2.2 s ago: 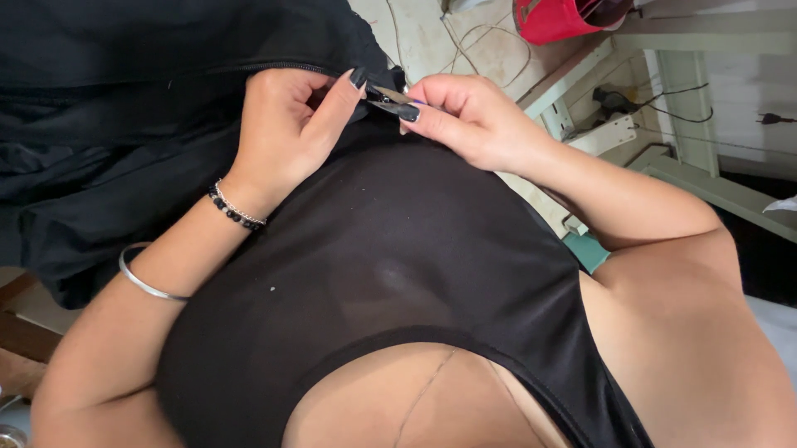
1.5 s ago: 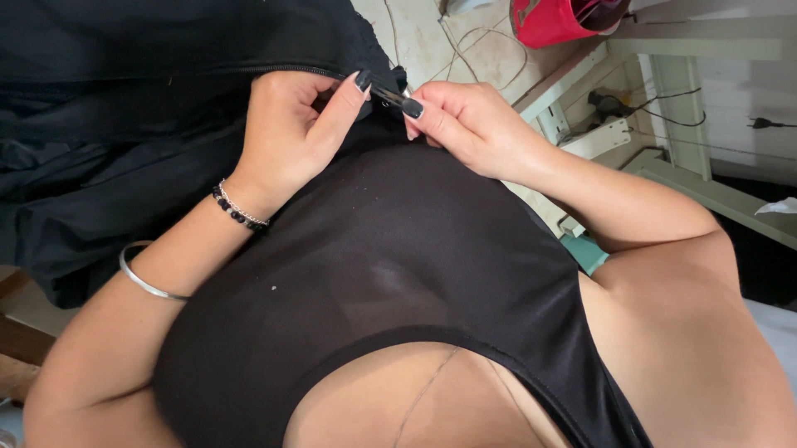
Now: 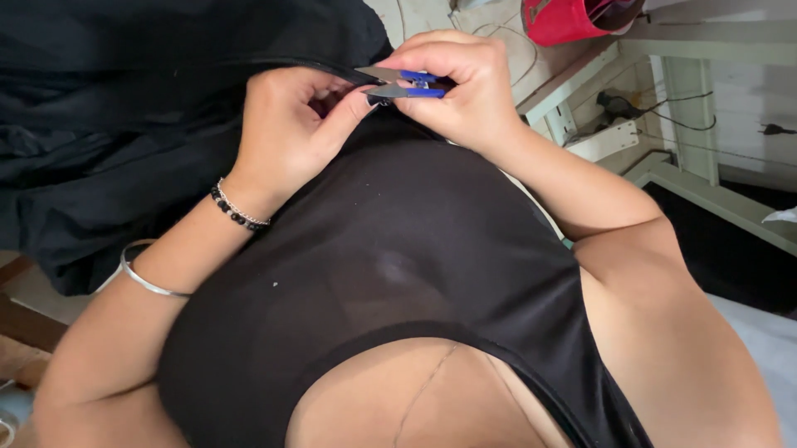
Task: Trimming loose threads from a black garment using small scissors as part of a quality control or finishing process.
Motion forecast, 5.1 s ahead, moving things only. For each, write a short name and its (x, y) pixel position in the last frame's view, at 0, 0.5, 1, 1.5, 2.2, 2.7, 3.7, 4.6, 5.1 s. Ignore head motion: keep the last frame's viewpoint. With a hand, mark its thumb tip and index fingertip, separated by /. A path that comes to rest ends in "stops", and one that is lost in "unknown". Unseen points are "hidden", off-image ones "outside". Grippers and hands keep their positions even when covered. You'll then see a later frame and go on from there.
blue-handled thread snips: (408, 83) (406, 77) (411, 77) (448, 69) (414, 101) (409, 102) (412, 86) (427, 68) (411, 67)
left hand: (370, 88)/(365, 103) (366, 92)/(357, 109) (377, 87)/(378, 90) (371, 73)/(319, 123) (376, 74)/(326, 130) (375, 84)/(343, 133) (367, 89)/(355, 123) (373, 89)/(362, 102) (372, 74)/(367, 82)
right hand: (384, 87)/(378, 73) (396, 86)/(393, 71) (395, 82)/(394, 69) (423, 78)/(430, 74) (430, 112)/(422, 124) (420, 105)/(421, 139) (390, 82)/(383, 71) (401, 74)/(395, 76) (369, 99)/(400, 80)

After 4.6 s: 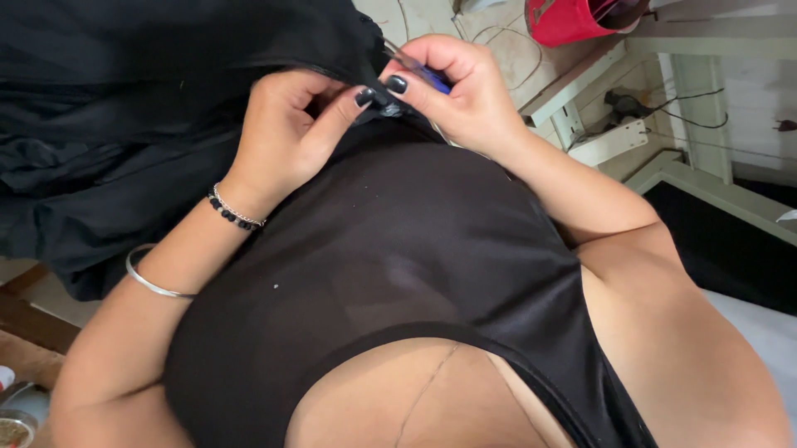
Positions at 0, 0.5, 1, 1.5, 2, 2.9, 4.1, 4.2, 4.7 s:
black zippered garment: (179, 103) (176, 99) (88, 123) (88, 162) (95, 160) (127, 131) (140, 121) (141, 121) (152, 112)
blue-handled thread snips: (421, 71) (405, 71) outside outside outside (388, 72) (394, 65) stops
left hand: (367, 93)/(357, 106) (365, 78)/(361, 86) (292, 66)/(247, 71) (283, 84)/(246, 32) (287, 90)/(269, 38) (328, 85)/(333, 95) (342, 85)/(339, 95) (342, 86)/(339, 93) (357, 87)/(346, 107)
right hand: (394, 78)/(390, 80) (365, 103)/(394, 84) (336, 38)/outside (342, 24)/outside (347, 18)/outside (343, 73)/(349, 66) (362, 65)/(361, 68) (361, 64)/(364, 67) (371, 71)/(375, 72)

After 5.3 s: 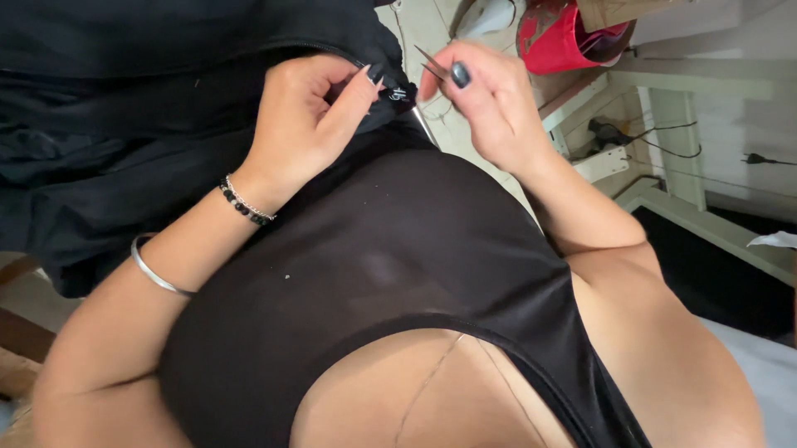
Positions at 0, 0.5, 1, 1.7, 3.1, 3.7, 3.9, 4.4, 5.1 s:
blue-handled thread snips: (441, 70) (415, 100) (417, 94) (413, 99) (418, 92) (422, 65) (426, 66) (422, 76) (415, 119)
left hand: (373, 73)/(369, 111) (377, 84)/(372, 124) (377, 91)/(388, 107) (383, 96)/(393, 115) (374, 92)/(361, 132) (374, 97)/(369, 119) (374, 94)/(372, 117) (372, 84)/(375, 115) (373, 85)/(364, 125)
right hand: (434, 79)/(424, 90) (434, 104)/(421, 114) (431, 90)/(420, 128) (426, 103)/(420, 119) (399, 86)/(391, 72) (402, 81)/(397, 83) (400, 75)/(400, 84) (396, 84)/(393, 82) (427, 125)/(428, 128)

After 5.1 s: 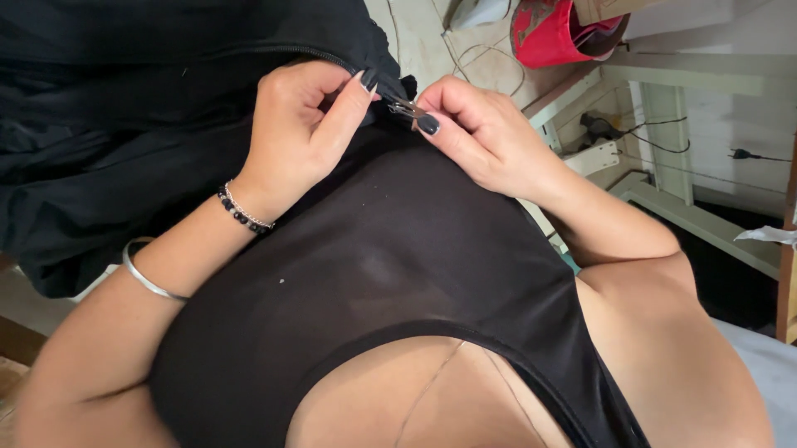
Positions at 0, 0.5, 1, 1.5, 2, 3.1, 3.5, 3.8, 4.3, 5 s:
blue-handled thread snips: (413, 113) (412, 109) (407, 105) (402, 103) (430, 87) (426, 71) (428, 76) (449, 97) (413, 109) (412, 111)
left hand: (371, 77)/(360, 119) (371, 77)/(341, 127) (376, 84)/(342, 133) (378, 89)/(360, 132) (373, 90)/(359, 113) (377, 93)/(365, 113) (375, 87)/(358, 126) (370, 81)/(346, 129) (374, 83)/(360, 124) (375, 87)/(345, 136)
right hand: (426, 120)/(426, 122) (422, 118)/(429, 118) (419, 112)/(424, 121) (414, 107)/(427, 122) (391, 91)/(389, 66) (395, 73)/(393, 75) (400, 77)/(398, 77) (455, 93)/(436, 108) (423, 120)/(421, 120) (424, 119)/(420, 133)

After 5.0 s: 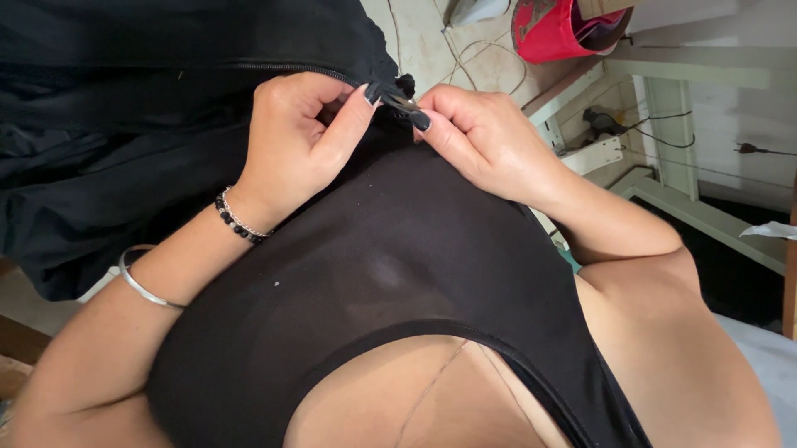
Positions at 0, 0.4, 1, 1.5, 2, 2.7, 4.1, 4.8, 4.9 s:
black zippered garment: (178, 106) (180, 105) (180, 104) (178, 104) (181, 103) (182, 104) (186, 103) (158, 97) (154, 92)
blue-handled thread snips: (410, 109) (406, 106) (424, 106) (410, 91) (415, 78) (434, 100) (397, 104) (442, 51) (445, 47)
left hand: (372, 86)/(342, 137) (371, 89)/(335, 141) (368, 92)/(349, 129) (373, 97)/(361, 114) (375, 106)/(375, 114) (366, 87)/(334, 134) (371, 97)/(326, 141) (375, 85)/(356, 63) (370, 68)/(369, 38)
right hand: (422, 118)/(419, 132) (417, 109)/(417, 142) (422, 115)/(430, 127) (394, 88)/(392, 79) (395, 87)/(395, 82) (444, 106)/(427, 113) (406, 108)/(416, 141) (408, 69)/(406, 43) (412, 56)/(402, 33)

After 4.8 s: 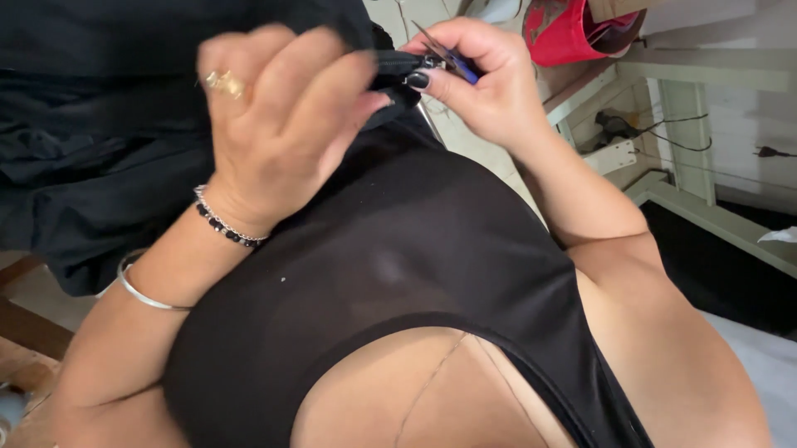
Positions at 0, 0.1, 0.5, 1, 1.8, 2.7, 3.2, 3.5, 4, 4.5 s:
black zippered garment: (178, 102) (174, 98) (160, 114) (148, 117) (152, 134) (158, 141) (169, 131) (167, 128) (176, 119) (177, 116)
blue-handled thread snips: (450, 57) (452, 53) (448, 16) (471, 14) (402, 57) (406, 76) (409, 73) (403, 93) (407, 99) (419, 82)
left hand: (383, 89)/(364, 69) (378, 73)/(377, 45) (345, 74)/(356, 95) (305, 63)/(320, 51) (349, 89)/(316, 124) (353, 95)/(317, 136) (345, 103)/(328, 132) (352, 108)/(345, 127) (361, 106)/(356, 119) (362, 106)/(359, 116)
right hand: (416, 74)/(415, 50) (420, 62)/(410, 40) (418, 29)/(401, 21) (437, 32)/(424, 26) (383, 80)/(386, 87) (373, 87)/(374, 84) (374, 85)/(381, 67) (370, 117)/(371, 86) (382, 100)/(383, 92) (387, 88)/(388, 86)

